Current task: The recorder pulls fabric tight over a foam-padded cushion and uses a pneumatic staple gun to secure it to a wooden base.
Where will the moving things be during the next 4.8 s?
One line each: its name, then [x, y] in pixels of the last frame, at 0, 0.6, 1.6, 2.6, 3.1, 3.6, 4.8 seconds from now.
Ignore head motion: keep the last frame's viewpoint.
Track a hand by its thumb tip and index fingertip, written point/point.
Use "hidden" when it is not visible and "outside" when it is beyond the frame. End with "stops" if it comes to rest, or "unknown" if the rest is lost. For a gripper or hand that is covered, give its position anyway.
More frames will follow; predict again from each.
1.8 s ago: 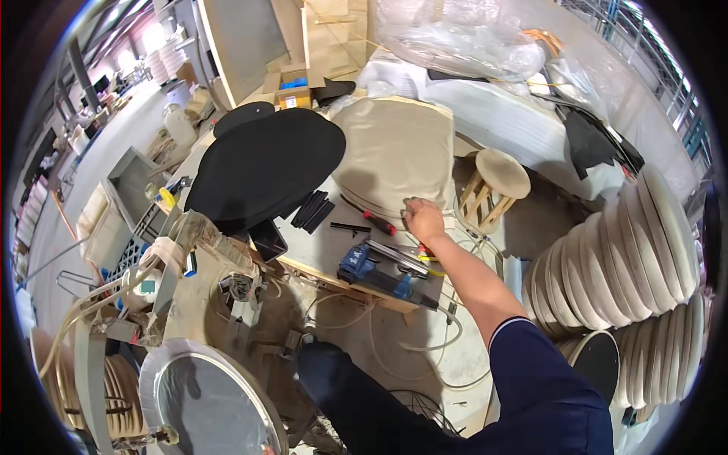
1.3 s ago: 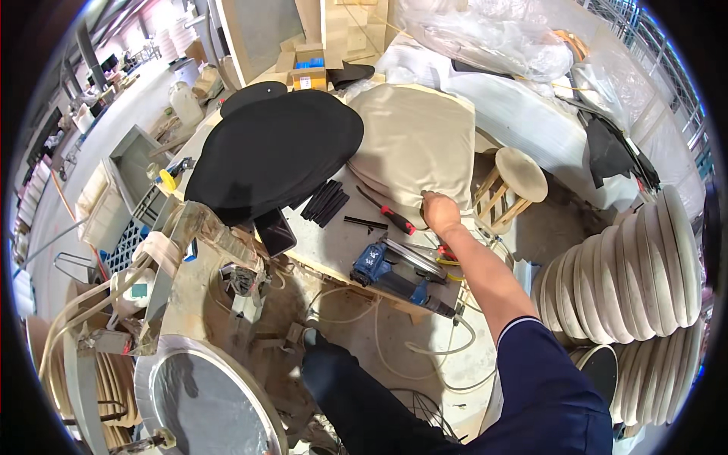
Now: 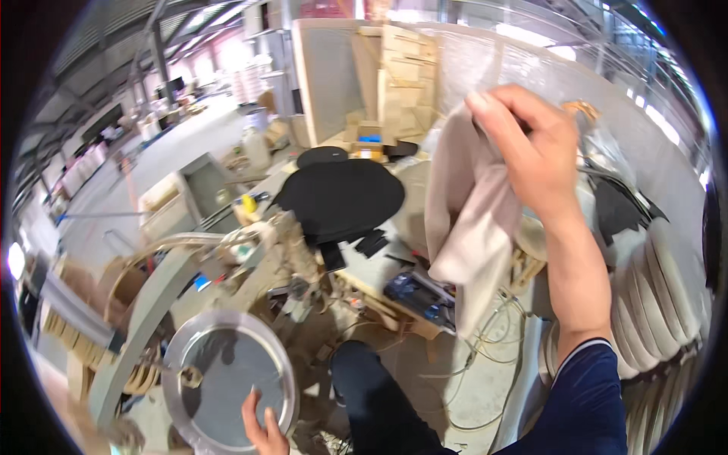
beige fabric cover: [472, 210] [340, 453] [141, 348] [244, 411] [225, 399] [252, 401] [235, 384]
left hand: [271, 411]/[255, 391] [318, 419]/[313, 404] unknown
right hand: [472, 111]/[479, 126] [301, 441]/[313, 432] [178, 150]/[175, 149] [355, 413]/[357, 409] [264, 344]/[268, 339] [256, 333]/[257, 328] [269, 318]/[276, 317]

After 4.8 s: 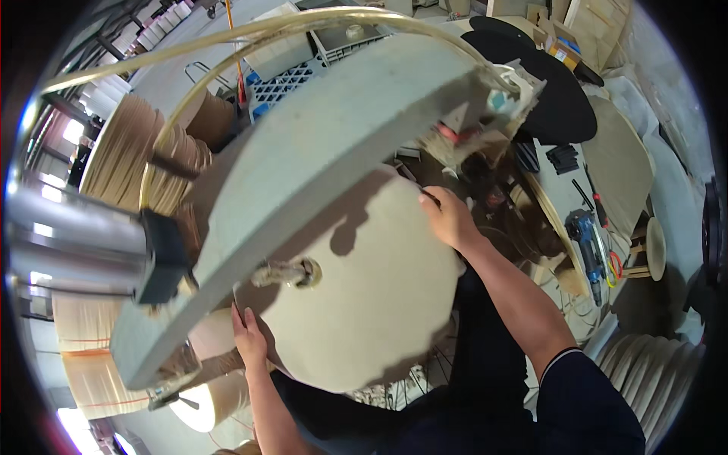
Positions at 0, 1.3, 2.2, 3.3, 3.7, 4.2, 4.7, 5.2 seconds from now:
left hand: [249, 311]/[240, 306] [279, 352]/[286, 342] [258, 363]/[278, 347] [265, 361]/[284, 349] [267, 365]/[281, 349] [247, 356]/[270, 338] [260, 364]/[273, 346] [269, 364]/[282, 347]
right hand: [423, 197]/[426, 196] [457, 235]/[448, 239] [455, 237]/[439, 252] [449, 235]/[438, 243] [450, 235]/[439, 251] [448, 244]/[435, 259] [450, 231]/[435, 245] [449, 232]/[434, 243]

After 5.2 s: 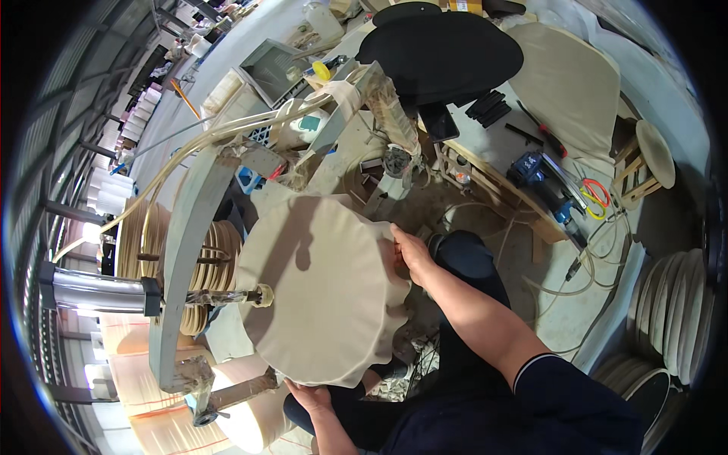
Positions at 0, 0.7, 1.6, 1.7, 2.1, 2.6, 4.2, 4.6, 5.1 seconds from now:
round white foam pad: [241, 421] [241, 421] [241, 421] [241, 421] [241, 421] [241, 421] [241, 421] [234, 414] outside
left hand: [284, 379]/[294, 363] [296, 372]/[299, 361] [280, 378]/[290, 359] [278, 377]/[288, 358] [284, 379]/[294, 362] [294, 373]/[299, 360] [271, 420]/[250, 422] [265, 419]/[245, 415] outside
right hand: [391, 228]/[386, 242] [396, 223]/[393, 227] [406, 236]/[405, 242] [411, 233]/[409, 244] [400, 228]/[395, 246] [395, 232]/[394, 243] [466, 263]/[459, 233] [455, 271]/[447, 241] [443, 276]/[432, 249]

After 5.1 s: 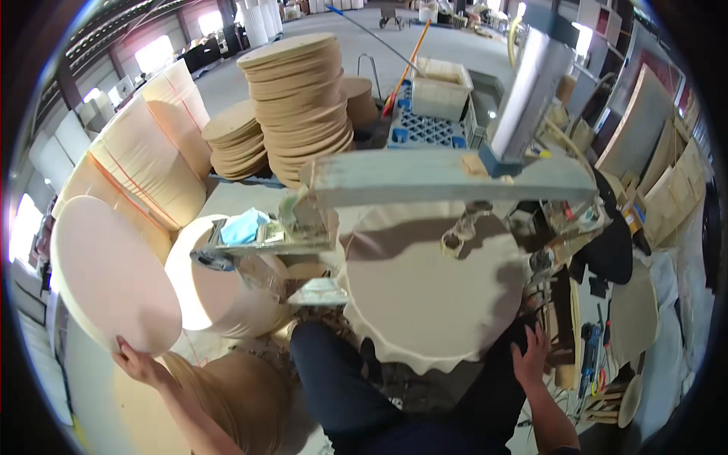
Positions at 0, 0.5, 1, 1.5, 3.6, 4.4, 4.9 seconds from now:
round white foam pad: [116, 276] [166, 373] [297, 370] [406, 288] [438, 256] stops
round wooden base board: [154, 412] [154, 412] [154, 412] [154, 412] [154, 412] [171, 429] [178, 439]
left hand: [123, 340]/[121, 334] outside [255, 454]/[239, 437] [325, 332]/[316, 314] [232, 422]/[212, 414] [231, 435]/[213, 424] outside/[206, 448]
right hand: [515, 348]/[527, 328] [487, 352]/[493, 333] [406, 352]/[406, 329] [503, 305]/[507, 293] [529, 298]/[532, 286] [522, 306]/[530, 297] [526, 303]/[526, 296]

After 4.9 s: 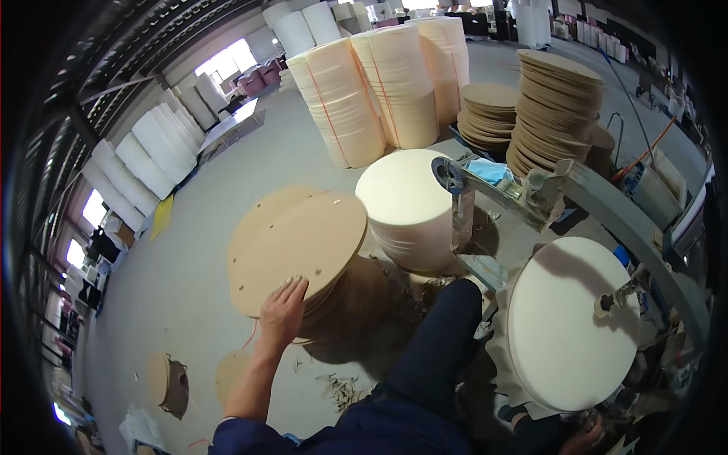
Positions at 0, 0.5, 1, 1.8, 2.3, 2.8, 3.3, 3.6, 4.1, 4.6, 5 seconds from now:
round wooden base board: [299, 255] [318, 209] [466, 329] [522, 346] [581, 337] [589, 333] [586, 336] [585, 335] [581, 334] [576, 329] [575, 330]
left hand: [300, 301]/[303, 283] [230, 293]/[226, 277] [325, 289]/[328, 272] [411, 282]/[420, 270] [499, 266]/[503, 256] [520, 261]/[522, 251] [520, 264]/[522, 253] [521, 265]/[524, 254] [521, 266]/[522, 255] [515, 256]/[523, 258] [537, 254]/[538, 245]
right hand: [591, 418]/[596, 414] [574, 408]/[582, 395] [536, 372]/[535, 356] [556, 402]/[562, 393] [602, 394]/[611, 391] [613, 380]/[618, 377] [612, 382]/[616, 379] [612, 382]/[615, 378] [610, 384]/[614, 380] [616, 387]/[620, 383] [622, 370]/[633, 364]

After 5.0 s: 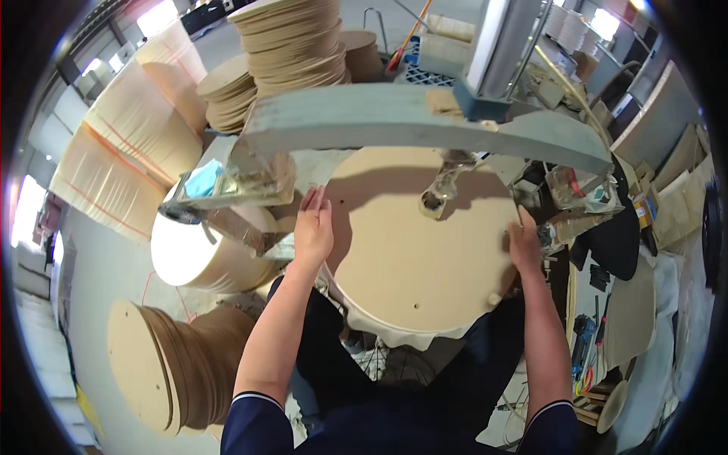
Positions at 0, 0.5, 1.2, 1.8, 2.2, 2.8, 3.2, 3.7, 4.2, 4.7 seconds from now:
left hand: [320, 202]/[318, 189] [334, 210]/[329, 192] [335, 204]/[330, 187] [335, 209]/[330, 191] [334, 215]/[328, 196] [335, 211]/[328, 193] [346, 230]/[334, 213] [257, 211]/[242, 185] [260, 191]/[243, 159] [354, 292]/[355, 299]
right hand: [511, 222]/[519, 208] [487, 221]/[504, 203] [490, 218]/[506, 201] [486, 220]/[504, 203] [481, 223]/[501, 206] [482, 214]/[499, 197] [474, 235]/[489, 217] [426, 290]/[432, 262] [283, 212]/[275, 166] [264, 189]/[272, 162]

